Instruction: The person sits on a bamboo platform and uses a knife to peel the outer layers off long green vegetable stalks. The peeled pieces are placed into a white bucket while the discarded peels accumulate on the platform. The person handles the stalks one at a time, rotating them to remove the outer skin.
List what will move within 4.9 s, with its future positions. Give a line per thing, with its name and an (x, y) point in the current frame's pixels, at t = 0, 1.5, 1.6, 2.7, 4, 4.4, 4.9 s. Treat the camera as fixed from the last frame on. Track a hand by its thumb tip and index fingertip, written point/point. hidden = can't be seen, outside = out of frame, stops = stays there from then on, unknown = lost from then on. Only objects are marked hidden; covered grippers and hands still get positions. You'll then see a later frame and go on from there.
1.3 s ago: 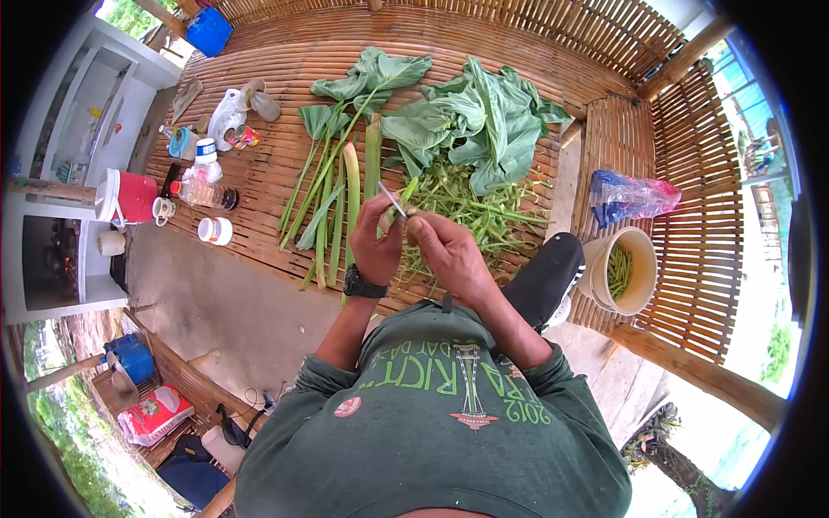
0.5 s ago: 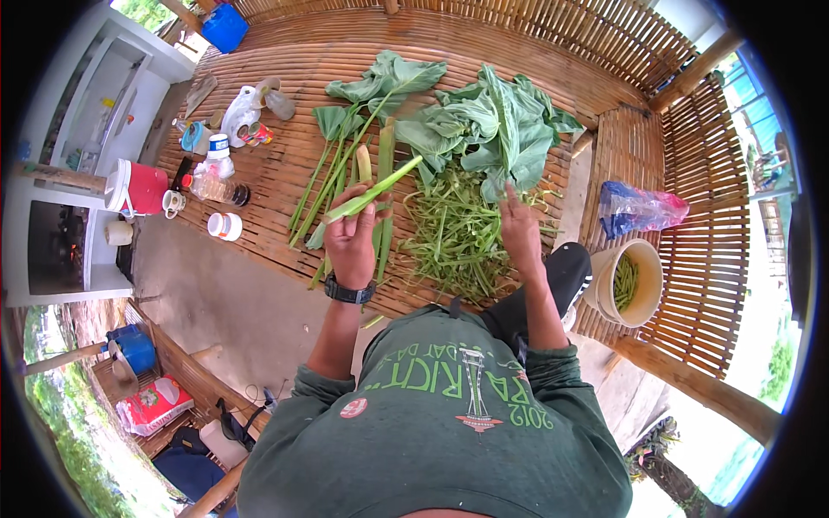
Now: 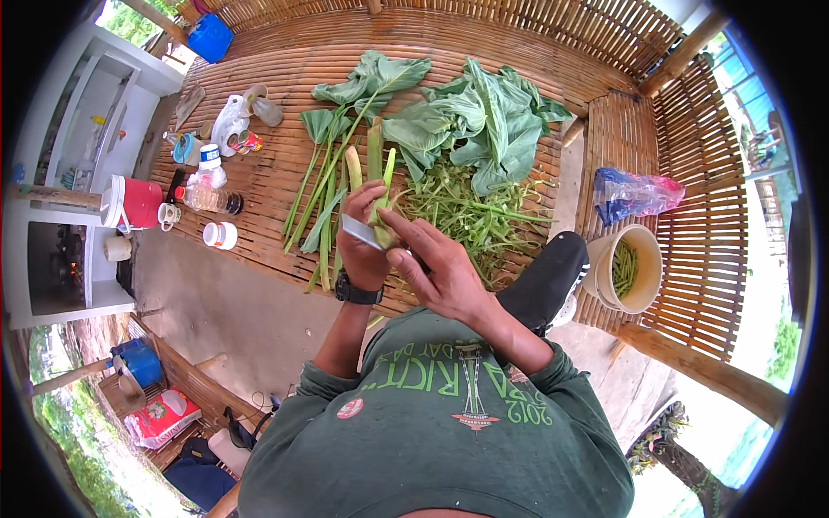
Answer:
steel kitchen knife: (368, 236) (386, 239) (386, 238) (531, 194) (395, 219) (400, 211) (451, 205)
thick green vegetable stalk: (386, 192) (394, 192) (394, 193) (377, 194) (407, 201) stops
left hand: (399, 216)/(381, 188) (407, 219)/(389, 193) (408, 220)/(390, 194) (348, 203)/(345, 187) (398, 220)/(388, 204) (394, 221)/(384, 205) (391, 214)/(382, 201)
right hand: (393, 257)/(386, 209) (414, 258)/(406, 210) (413, 258)/(405, 211) (523, 196)/(527, 190) (408, 245)/(416, 225) (412, 237)/(422, 221) (456, 215)/(454, 214)

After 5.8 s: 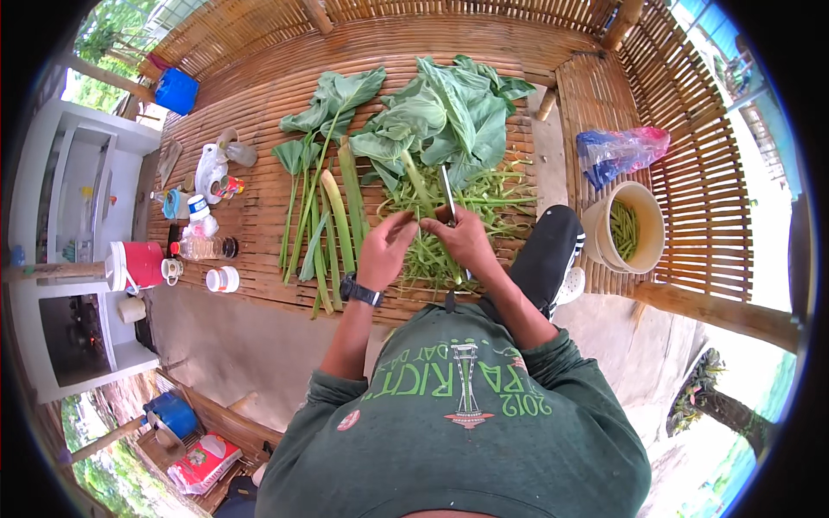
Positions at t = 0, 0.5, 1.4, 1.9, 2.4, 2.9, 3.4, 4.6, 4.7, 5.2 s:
steel kitchen knife: (448, 193) (417, 198) (426, 196) (542, 146) (585, 191) (615, 232) (731, 291) (595, 267) (593, 266) (590, 220)
thick green vegetable stalk: (426, 201) (388, 210) (400, 241) (487, 178) (448, 189) (590, 179) (651, 209) hidden hidden hidden
left hand: (411, 231)/(409, 212) (389, 215)/(387, 197) (399, 239)/(400, 208) (364, 263)/(360, 249) (437, 219)/(434, 209) (568, 193)/(567, 178) (630, 201)/(632, 196) (652, 217)/(644, 206) (646, 215)/(644, 207) (483, 210)/(485, 199)
right hand: (423, 222)/(433, 223) (425, 218)/(432, 191) (409, 218)/(411, 220) (518, 151)/(508, 157) (486, 186)/(487, 192) (610, 235)/(619, 228) (707, 285)/(710, 280) (585, 275)/(578, 279) (583, 276)/(576, 281) (585, 244)/(574, 243)

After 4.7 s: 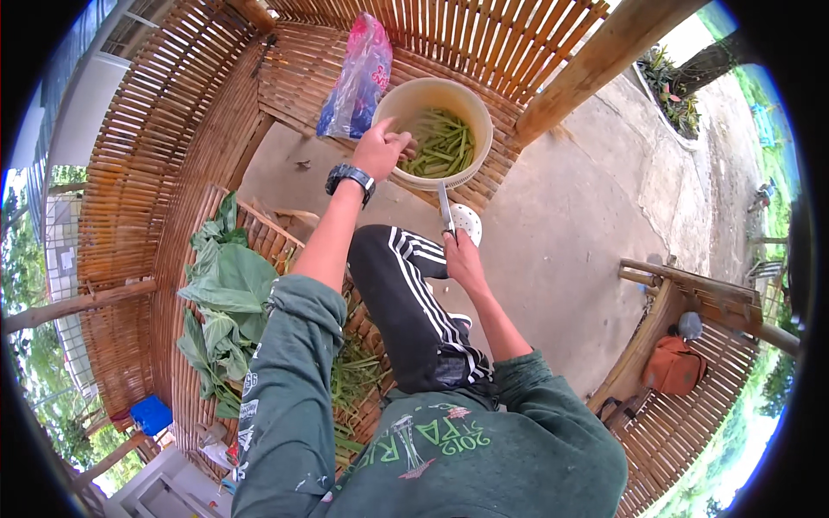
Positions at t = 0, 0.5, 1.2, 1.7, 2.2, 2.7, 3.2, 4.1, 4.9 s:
steel kitchen knife: (446, 212) (355, 247) (343, 309) (354, 304) (280, 302) (269, 375) (271, 401) (265, 412) (273, 409)
slender green vegetable stalk: (294, 340) (294, 340) (294, 340) (297, 298) (217, 425) (261, 435) (282, 449) (264, 474) (274, 460)
left hand: (407, 130)/(403, 120) (305, 344)/(301, 328) (307, 391)/(299, 384) (330, 266)/(330, 263) (237, 382)/(228, 380) (260, 404)/(256, 404) (301, 401)/(294, 396) (284, 438)/(269, 432) (295, 433)/(286, 426)
right hand: (448, 234)/(450, 242) (375, 274)/(372, 280) (363, 318)/(365, 307) (364, 318)/(367, 315) (297, 330)/(294, 317) (293, 386)/(299, 385) (292, 412)/(305, 407) (287, 425)/(297, 421) (295, 423)/(309, 420)

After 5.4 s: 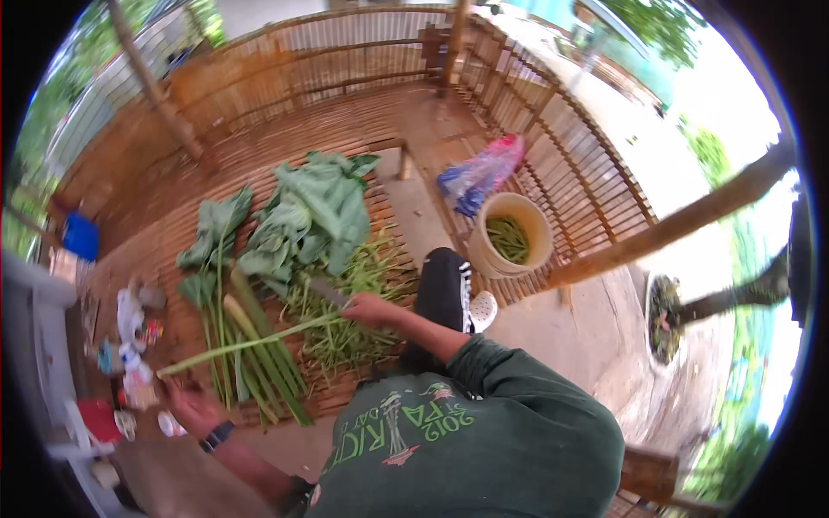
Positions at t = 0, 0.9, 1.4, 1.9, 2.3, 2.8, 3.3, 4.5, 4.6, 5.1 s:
steel kitchen knife: (332, 295) (271, 322) (248, 359) (263, 320) (384, 254) (264, 353) (260, 353) (312, 283) (283, 314) (285, 314)
slender green vegetable stalk: (249, 343) (231, 329) (234, 327) (255, 336) (204, 366) (252, 327) (254, 327) (233, 353) (240, 352) (248, 342)
left hand: (170, 367)/(164, 355) (239, 348)/(224, 341) (259, 352)/(241, 345) (253, 350)/(240, 343) (192, 390)/(189, 389) (261, 351)/(247, 348) (265, 353)/(254, 348) (206, 385)/(196, 375) (217, 373)/(210, 363) (238, 355)/(221, 348)
right hand: (351, 314)/(354, 311) (294, 334)/(283, 315) (271, 370)/(254, 341) (284, 324)/(273, 327) (377, 253)/(377, 254) (286, 357)/(269, 329) (282, 359)/(267, 345) (315, 301)/(317, 287) (283, 332)/(280, 314) (291, 344)/(298, 352)

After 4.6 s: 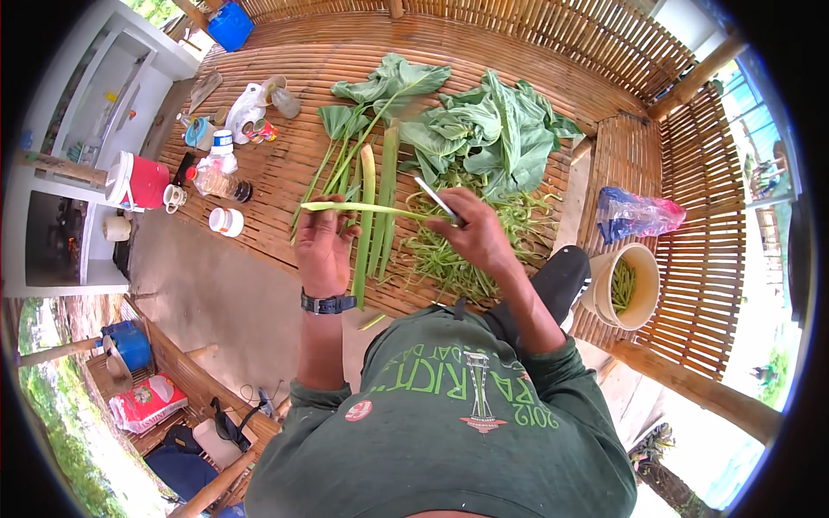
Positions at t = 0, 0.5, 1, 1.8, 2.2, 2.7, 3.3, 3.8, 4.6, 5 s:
steel kitchen knife: (439, 202) (437, 203) (453, 207) (475, 174) (480, 169) (541, 158) (501, 162) (470, 189) (427, 239) (432, 230)
slender green vegetable stalk: (368, 207) (379, 203) (399, 219) (415, 208) (423, 209) (390, 219) (428, 193) (415, 195) (403, 198) (405, 200)
short green stalk piece: hidden hidden hidden hidden hidden (492, 171) (462, 208) (443, 212) (431, 208) (432, 210)
left hand: (327, 211)/(325, 197) (361, 208)/(348, 191) (362, 215)/(371, 199) (385, 230)/(386, 215) (402, 235)/(400, 220) (373, 237)/(368, 228) (440, 219)/(448, 210) (430, 218)/(439, 213) (411, 215)/(425, 214) (415, 219)/(423, 220)
right hand: (428, 218)/(435, 199) (423, 233)/(421, 244) (439, 232)/(438, 242) (449, 201)/(446, 204) (459, 186)/(452, 193) (527, 155)/(513, 149) (481, 175)/(466, 179) (462, 208)/(467, 183) (441, 261)/(438, 220) (447, 254)/(443, 220)

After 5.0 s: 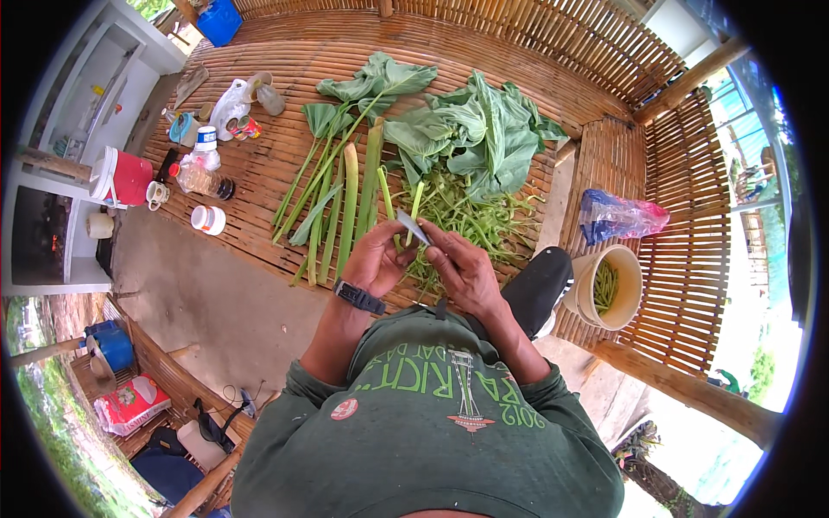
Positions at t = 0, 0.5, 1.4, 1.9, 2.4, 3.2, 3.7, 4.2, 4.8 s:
steel kitchen knife: (414, 229) (493, 226) (376, 214) (418, 190) (648, 271) (436, 222) (458, 239) (466, 222) (416, 224)
slender green vegetable stalk: (387, 199) (381, 208) (357, 247) (360, 234) (397, 231) (408, 236) (371, 222) (367, 219) (385, 218)
short green stalk piece: (414, 210) (393, 222) (388, 213) (403, 203) hidden hidden hidden hidden hidden
left hand: (398, 218)/(406, 219) (392, 232)/(406, 226) (358, 261)/(359, 256) (360, 250)/(364, 245) (393, 243)/(389, 234) (404, 247)/(403, 233) (359, 220)/(364, 210) (352, 215)/(359, 201) (384, 225)/(386, 209)
right hand: (429, 253)/(426, 219) (480, 217)/(489, 226) (384, 224)/(398, 221) (409, 209)/(412, 213) (630, 253)/(637, 256) (426, 232)/(434, 231) (448, 255)/(448, 258) (464, 238)/(470, 229) (411, 243)/(423, 239)

